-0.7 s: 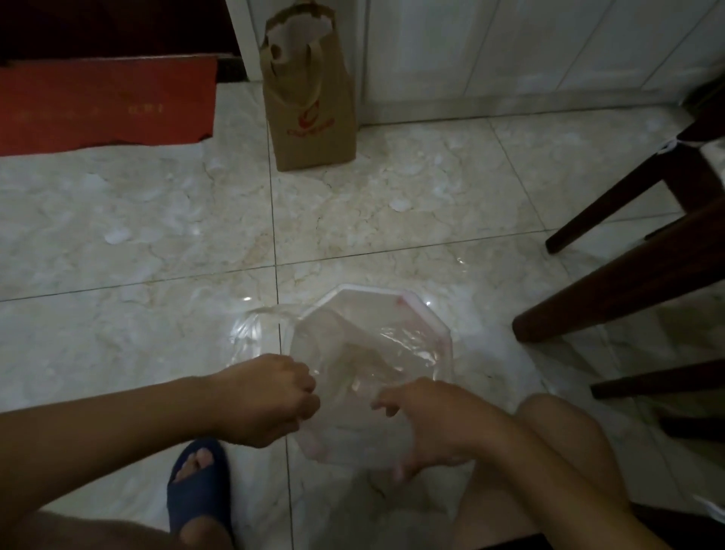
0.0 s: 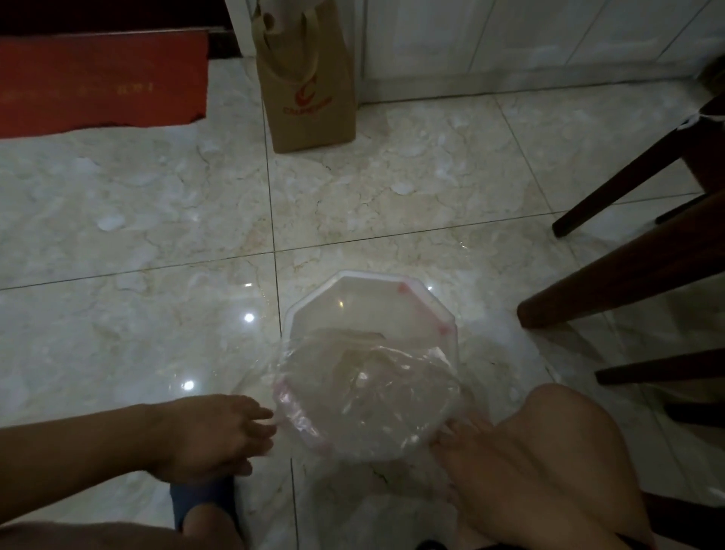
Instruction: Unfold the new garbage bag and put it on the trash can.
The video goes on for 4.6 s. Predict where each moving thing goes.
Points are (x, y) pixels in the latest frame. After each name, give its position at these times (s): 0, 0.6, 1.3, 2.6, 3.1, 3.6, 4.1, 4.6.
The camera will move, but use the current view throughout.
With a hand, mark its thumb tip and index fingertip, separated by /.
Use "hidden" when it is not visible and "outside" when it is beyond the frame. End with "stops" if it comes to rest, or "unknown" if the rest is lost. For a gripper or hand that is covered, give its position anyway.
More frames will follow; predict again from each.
clear plastic garbage bag: (367, 395) (366, 400) (366, 382) (368, 371) stops
left hand: (260, 467)/(282, 445) (255, 365)/(281, 379) (289, 317)/(270, 324) (299, 310)/(297, 310) (324, 327)/(313, 320) (308, 301)/(303, 298) (318, 282)/(317, 288) (311, 286)/(317, 294)
right hand: outside/(449, 493) (455, 406)/(471, 424) (449, 337)/(455, 340) (431, 288)/(432, 289) (430, 285)/(430, 284) (422, 287)/(421, 291) (410, 276)/(411, 278) (406, 274)/(414, 281)

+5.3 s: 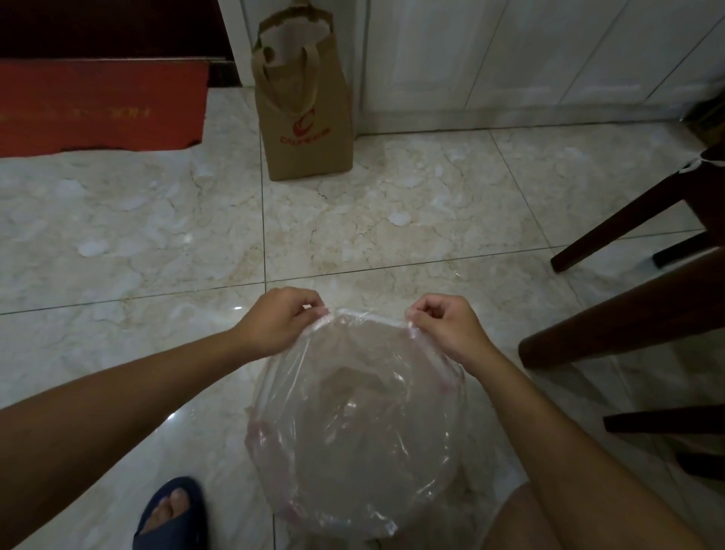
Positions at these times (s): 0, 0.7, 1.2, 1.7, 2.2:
left hand: (326, 306)/(326, 318) (300, 341)/(303, 358) (258, 395)/(273, 394) (255, 404)/(277, 400) (251, 371)/(262, 365)
right hand: (408, 312)/(408, 321) (417, 344)/(407, 340) (462, 369)/(447, 381) (466, 403)/(456, 403) (480, 382)/(476, 391)

